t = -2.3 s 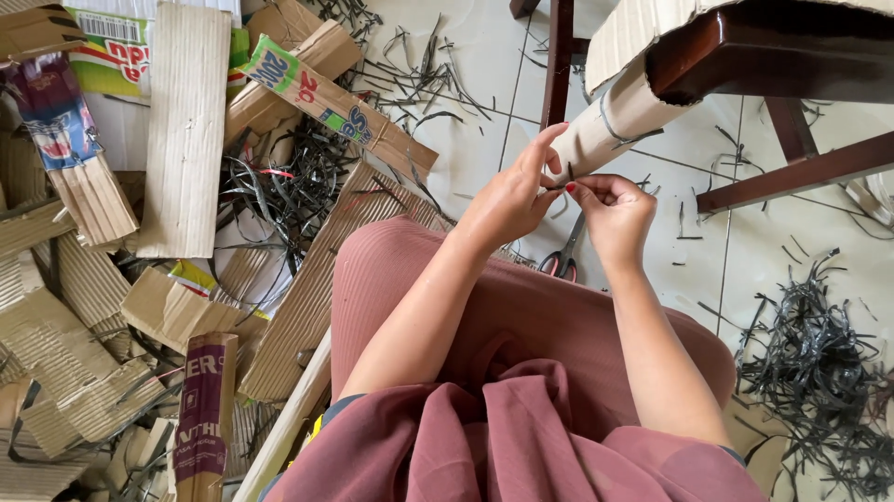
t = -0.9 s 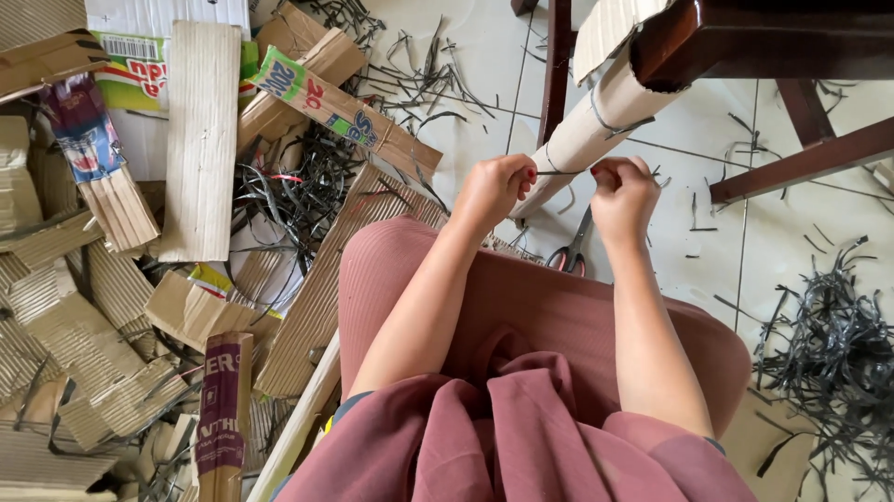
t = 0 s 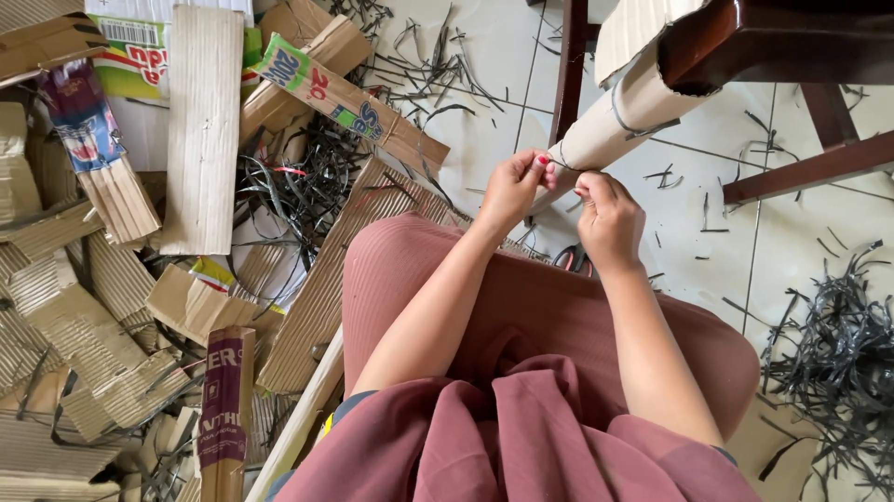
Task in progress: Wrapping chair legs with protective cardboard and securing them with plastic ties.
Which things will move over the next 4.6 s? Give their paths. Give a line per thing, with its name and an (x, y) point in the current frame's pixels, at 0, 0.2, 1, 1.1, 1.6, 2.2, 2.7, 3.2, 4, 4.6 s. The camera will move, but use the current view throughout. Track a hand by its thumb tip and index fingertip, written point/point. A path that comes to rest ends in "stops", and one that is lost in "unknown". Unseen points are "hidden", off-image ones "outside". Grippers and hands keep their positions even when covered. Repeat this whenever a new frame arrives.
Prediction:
black-handled scissors: (571, 258) (571, 258) (571, 258) (571, 258) (571, 258) (571, 258) (571, 258) (571, 258) (571, 258) (611, 241)
black plastic tie: (562, 163) (561, 160) (579, 170) (581, 170) (578, 169) (576, 171) (566, 171) (564, 171) (565, 178) (573, 176)
left hand: (543, 157)/(557, 160) (553, 179)/(550, 162) (567, 164)/(574, 167) (567, 164)/(577, 167) (568, 164)/(572, 173) (568, 168)/(571, 170) (564, 186)/(564, 181) (540, 169)/(545, 168) (572, 192)/(570, 192) (572, 192)/(569, 184)
right hand: (578, 179)/(577, 189) (573, 177)/(574, 186) (591, 187)/(588, 195) (592, 182)/(590, 189) (584, 164)/(594, 174) (580, 174)/(578, 176) (575, 188)/(573, 189) (604, 170)/(626, 185) (583, 253)/(583, 251) (603, 241)/(587, 267)

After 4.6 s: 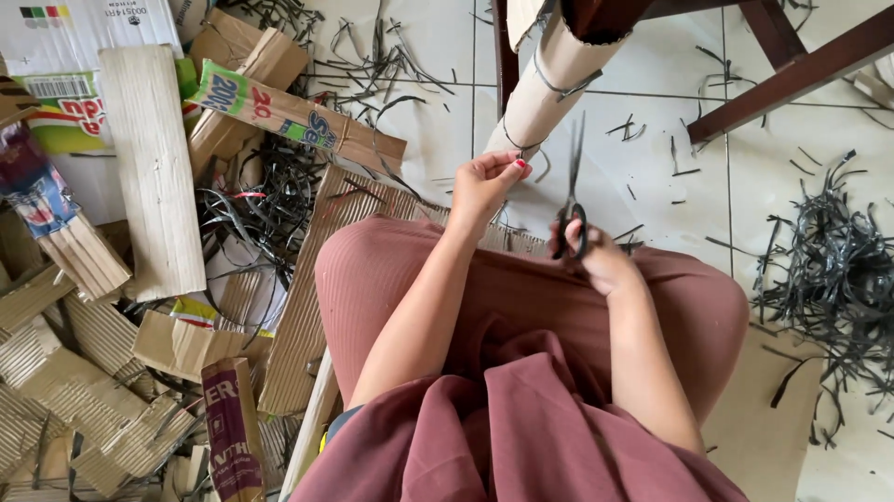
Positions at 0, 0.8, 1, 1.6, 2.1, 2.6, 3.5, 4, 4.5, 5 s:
black-handled scissors: (571, 206) (536, 213) (551, 210) (573, 227) (573, 206) (572, 231) (576, 234) (584, 224) (588, 222) (564, 209)
left hand: (521, 164)/(518, 155) (519, 167)/(518, 159) (521, 168)/(518, 159) (518, 168)/(519, 159) (518, 167)/(517, 158) (519, 166)/(518, 157) (517, 167)/(516, 158) (510, 169)/(511, 167) (508, 185)/(513, 188) (482, 213)/(483, 201)
right hand: (562, 207)/(554, 237) (537, 209)/(519, 252) (547, 204)/(532, 240) (617, 222)/(544, 261) (581, 199)/(549, 234) (600, 221)/(550, 266) (590, 224)/(564, 274) (601, 246)/(600, 261) (622, 245)/(620, 248) (574, 231)/(585, 232)

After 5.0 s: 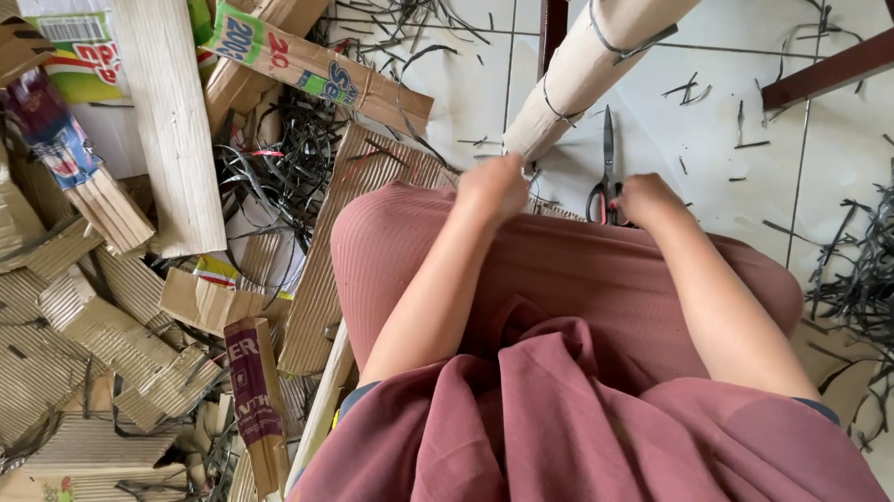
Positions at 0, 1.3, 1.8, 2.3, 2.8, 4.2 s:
black-handled scissors: (608, 181) (650, 192) stops
black plastic tie: hidden (564, 138) (551, 144) (547, 146) (554, 155) (549, 143)
left hand: (517, 181)/(520, 169) (517, 161)/(508, 163) (518, 126)/(527, 124) (518, 151)/(520, 158) (550, 153)/(560, 152) (546, 133)/(533, 122)
right hand: (616, 205)/(628, 207) (626, 109)/(617, 111) (589, 119)/(577, 113) (561, 150)/(562, 148) (555, 161)/(558, 162) (558, 142)/(549, 150)

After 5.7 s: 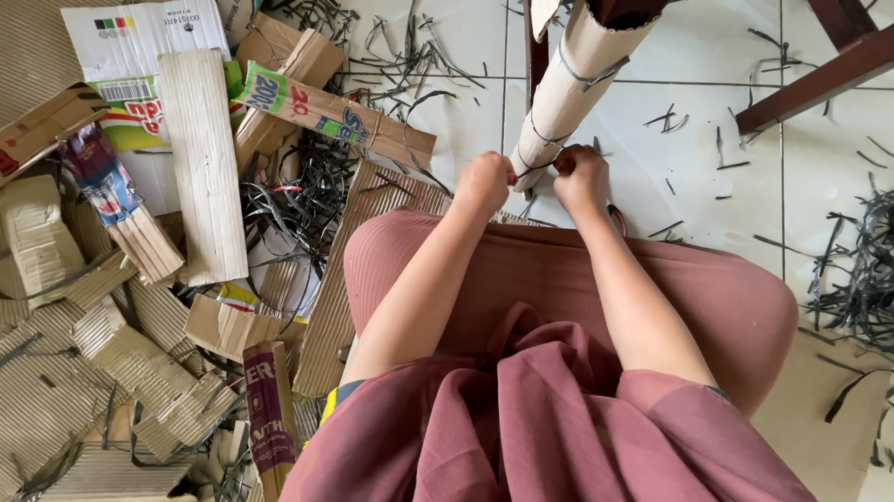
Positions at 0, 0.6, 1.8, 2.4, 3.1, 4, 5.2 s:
black plastic tie: (532, 169) (534, 192) (538, 178) stops
left hand: (508, 180)/(511, 181) (542, 182)/(539, 182) (531, 184)/(524, 171) (530, 174)/(522, 162) (532, 182)/(525, 183) (509, 177)/(501, 165) (529, 195)/(528, 186)
right hand: (561, 163)/(559, 166) (542, 189)/(550, 191) (535, 170)/(552, 172) (538, 175)/(536, 174) (538, 188)/(533, 181) (562, 175)/(563, 162) (605, 234)/(610, 226)

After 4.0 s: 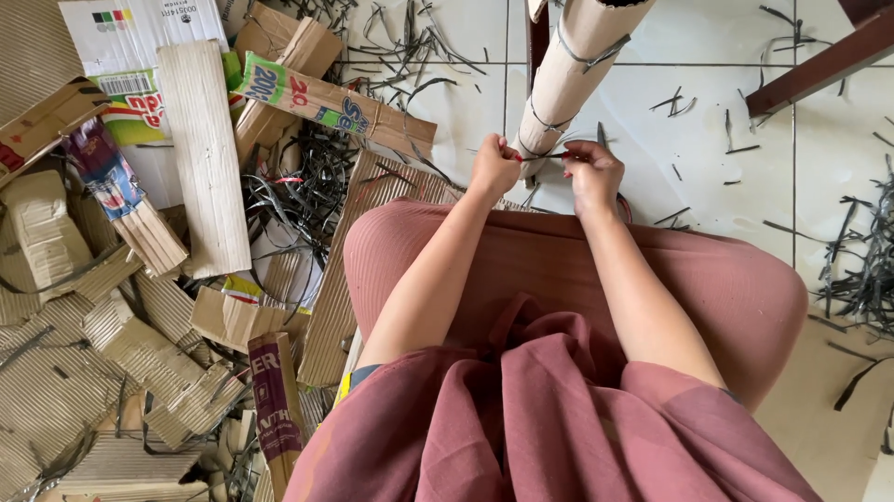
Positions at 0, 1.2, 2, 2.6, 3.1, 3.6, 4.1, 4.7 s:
black-handled scissors: (619, 204) (608, 185) (591, 198) (600, 206) (613, 183) (611, 186) (615, 158) (615, 158)
long black plastic strip: hidden hidden hidden hidden hidden (468, 54) (535, 133) (560, 175)
left hand: (513, 161)/(505, 150) (534, 180)/(533, 171) (518, 172)/(522, 169) (503, 171)/(492, 170) (443, 149)/(426, 146) (461, 113)/(472, 96) (556, 167)/(536, 160) (560, 167)/(566, 170)
right hand: (567, 158)/(568, 145) (613, 218)/(618, 210) (592, 214)/(595, 211) (596, 224)/(623, 232) (607, 208)/(638, 213) (594, 217)/(601, 213) (540, 194)/(543, 181) (584, 211)/(582, 224)

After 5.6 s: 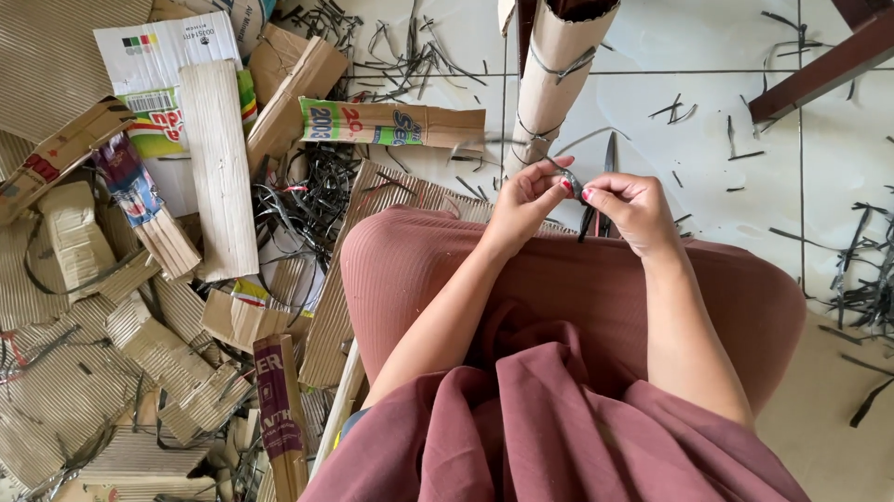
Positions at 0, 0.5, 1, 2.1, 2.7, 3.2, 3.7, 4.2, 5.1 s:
long black plastic strip: (566, 173) (544, 172) (546, 182) (582, 157) (572, 157) (566, 167) (573, 166) (575, 167) (588, 168)
left hand: (568, 185)/(568, 156) (567, 193)/(565, 163) (564, 195)/(572, 163) (575, 191)/(558, 139) (576, 192)/(555, 143) (580, 193)/(562, 146) (579, 193)/(563, 152) stops

